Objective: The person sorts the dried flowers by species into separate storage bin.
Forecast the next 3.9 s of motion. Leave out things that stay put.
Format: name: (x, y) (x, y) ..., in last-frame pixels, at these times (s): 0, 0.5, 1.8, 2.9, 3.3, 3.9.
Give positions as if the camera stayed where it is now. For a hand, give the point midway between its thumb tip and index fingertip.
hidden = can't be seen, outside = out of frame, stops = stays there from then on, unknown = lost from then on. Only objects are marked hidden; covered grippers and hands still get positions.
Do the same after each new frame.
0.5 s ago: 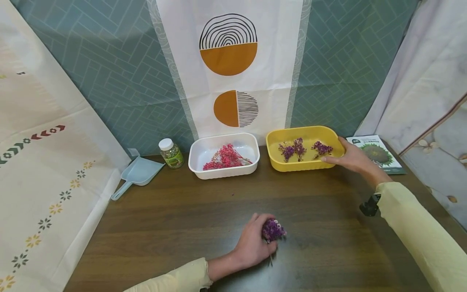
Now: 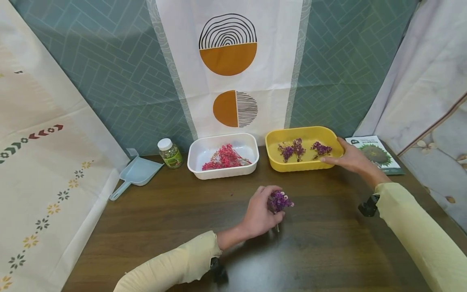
purple dried flower sprig: (279, 202) (284, 181) (288, 144) (290, 141) (290, 149) (286, 152)
left hand: (280, 202) (285, 181) (287, 144) (286, 140) (285, 141) (279, 151)

